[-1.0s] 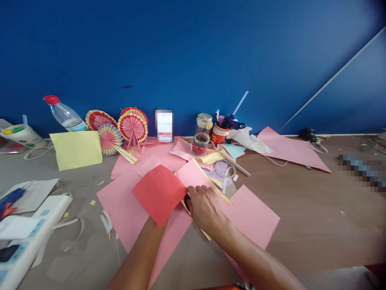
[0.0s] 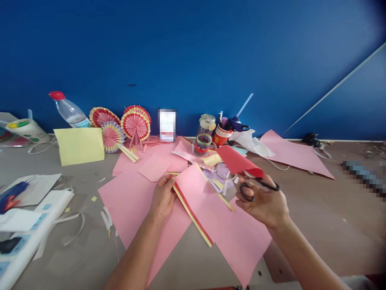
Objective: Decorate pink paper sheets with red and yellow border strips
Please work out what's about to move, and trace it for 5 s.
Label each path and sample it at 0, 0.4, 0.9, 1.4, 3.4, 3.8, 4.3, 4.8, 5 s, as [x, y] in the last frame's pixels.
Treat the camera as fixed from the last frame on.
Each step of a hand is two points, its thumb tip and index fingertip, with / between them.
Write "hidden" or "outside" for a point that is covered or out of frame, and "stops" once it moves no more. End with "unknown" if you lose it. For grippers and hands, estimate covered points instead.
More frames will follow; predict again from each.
black-handled scissors: [250, 184] [240, 187] [207, 204] [208, 178] hidden [202, 186] [197, 196] [209, 201] [208, 199]
red paper sheet: [239, 162] [236, 154] [209, 185] [220, 140] [195, 182] [196, 161] [187, 169] [189, 178] [183, 174]
pink sheet with red and yellow border strips: [204, 201] [202, 202] [197, 207] [202, 205] [207, 218] [202, 212] [205, 220] [206, 223] [201, 207]
left hand: [178, 177]/[175, 179] [183, 183]/[184, 178] [177, 176]/[176, 175] [180, 176]/[179, 175] [179, 178]/[179, 176] [180, 176]/[179, 175] [180, 179]/[172, 166] [178, 182]/[180, 179] [175, 182]/[178, 178]
right hand: [256, 175]/[238, 184] [256, 176]/[237, 182] [208, 197]/[210, 203] [215, 175]/[206, 173] [205, 183]/[204, 195] [210, 175]/[201, 182] [203, 194]/[191, 201] [220, 197]/[204, 208] [218, 198]/[201, 204]

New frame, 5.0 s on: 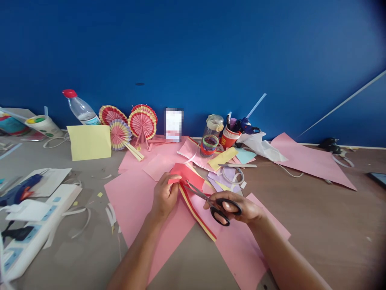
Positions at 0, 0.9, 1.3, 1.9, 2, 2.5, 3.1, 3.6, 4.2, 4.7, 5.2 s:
black-handled scissors: [212, 204] [209, 211] [234, 179] [215, 163] [208, 174] [190, 192] [188, 188] [189, 189] [191, 190] [199, 184] [206, 179]
red paper sheet: [188, 176] [198, 179] [193, 174] [214, 180] [229, 179] stops
pink sheet with red and yellow border strips: [204, 211] [211, 202] [212, 202] [204, 195] [203, 194] [194, 177] [193, 174] [193, 173] [193, 174] [192, 178] [183, 181]
left hand: [179, 183]/[183, 179] [191, 181]/[186, 178] [181, 177]/[177, 175] [180, 177]/[181, 177] [181, 177]/[181, 177] [180, 176]/[178, 177] [179, 175]/[176, 180] [177, 174]/[176, 179] [178, 174]/[176, 178] [176, 173]/[176, 174] [157, 168]/[156, 165]
right hand: [224, 204]/[205, 208] [235, 224]/[201, 221] [256, 190]/[223, 181] [210, 165]/[206, 158] [206, 175]/[202, 166] [196, 195]/[191, 184] [194, 193]/[190, 182] [196, 191]/[190, 182] [197, 191]/[191, 184] [200, 189]/[197, 178] [205, 185]/[204, 173]

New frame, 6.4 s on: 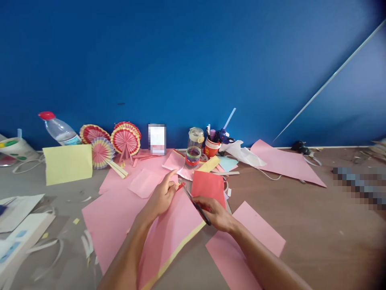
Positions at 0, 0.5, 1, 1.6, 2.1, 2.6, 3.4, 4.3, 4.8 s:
black-handled scissors: [197, 205] [196, 204] [195, 205] [196, 205] [203, 188] [204, 193] [206, 190] stops
pink sheet with red and yellow border strips: [173, 231] [174, 231] [172, 234] [171, 235] [169, 238] [173, 238] [173, 240] [184, 230] [192, 223]
left hand: [178, 185]/[178, 170] [182, 188]/[179, 171] [181, 188]/[176, 169] [181, 187]/[174, 168] [180, 188]/[179, 173] [185, 194]/[188, 195] [186, 194]/[191, 194] [173, 181]/[175, 172] [175, 185]/[172, 189]
right hand: [196, 209]/[192, 214] [194, 209]/[187, 209] [194, 207]/[188, 206] [192, 207]/[185, 207] [204, 196]/[201, 187] [208, 201]/[210, 181] [208, 200]/[200, 196] [206, 194]/[206, 199] [216, 184]/[203, 181]

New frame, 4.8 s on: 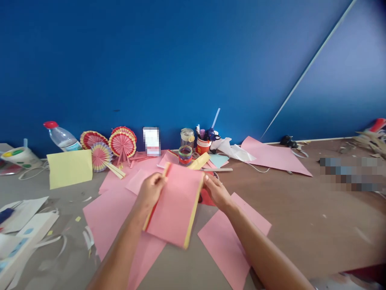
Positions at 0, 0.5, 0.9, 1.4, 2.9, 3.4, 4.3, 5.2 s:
black-handled scissors: [196, 182] [196, 182] [196, 182] [196, 184] [215, 174] stops
red paper sheet: [207, 197] [207, 197] [207, 197] [207, 197] [207, 197] [207, 197] [193, 186] [178, 190]
pink sheet with red and yellow border strips: [176, 204] [167, 197] [170, 216] [184, 238] stops
left hand: [167, 180]/[164, 184] [144, 199]/[142, 199] [154, 191]/[154, 186] [188, 227]/[190, 211] [194, 225]/[193, 212] [199, 240]/[200, 221] [192, 223]/[191, 210] [175, 195]/[171, 186]
right hand: [203, 176]/[193, 176] [192, 192]/[188, 180] [199, 187]/[194, 181] [199, 188]/[199, 181] [218, 172]/[220, 168] [203, 184]/[198, 175] [202, 182]/[199, 177] [194, 185]/[191, 186]

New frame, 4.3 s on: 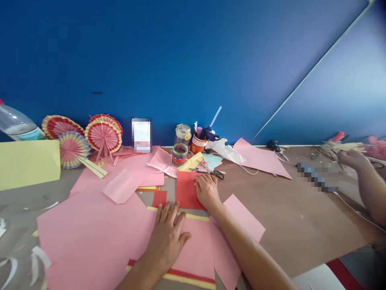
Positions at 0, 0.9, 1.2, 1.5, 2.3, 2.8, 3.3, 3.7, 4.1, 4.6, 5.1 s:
red paper sheet: [190, 190] [179, 204] [182, 201] [176, 232] [178, 219] [169, 247] [163, 249] [159, 246] [164, 245] [170, 244] [172, 240]
pink sheet with red and yellow border strips: [178, 246] [178, 246] [178, 246] [178, 246] [178, 246] [178, 246] [178, 246] [178, 246] [178, 246] [200, 251] [202, 239]
left hand: [185, 229]/[185, 215] [171, 202]/[163, 189] [172, 205]/[174, 200] [164, 212]/[171, 207] [157, 201]/[152, 208] [146, 218]/[145, 228] [140, 227]/[140, 234] [136, 228]/[136, 230] [147, 233]/[154, 222] [154, 235]/[159, 222] [156, 236]/[160, 222]
right hand: [197, 183]/[193, 178] [192, 191]/[189, 192] [198, 189]/[193, 177] [197, 188]/[188, 175] [191, 204]/[190, 197] [191, 226]/[188, 206] [187, 234]/[177, 213] [185, 235]/[176, 234] [185, 235]/[176, 236] [204, 219]/[193, 211] [202, 208]/[196, 210]

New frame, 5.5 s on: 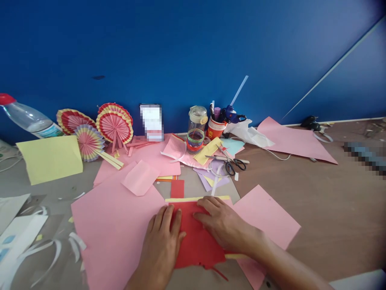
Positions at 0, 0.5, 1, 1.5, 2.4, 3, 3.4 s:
left hand: [178, 226]/[180, 212] [179, 229]/[179, 216] [176, 229]/[178, 216] [180, 226]/[182, 213] [170, 203]/[173, 197] [167, 205]/[168, 196] [163, 208]/[167, 199]
right hand: [208, 219]/[198, 219] [205, 225]/[191, 216] [205, 209]/[194, 205] [223, 178]/[215, 171] [226, 138]/[221, 137] [195, 206]/[189, 197] [193, 212]/[188, 207]

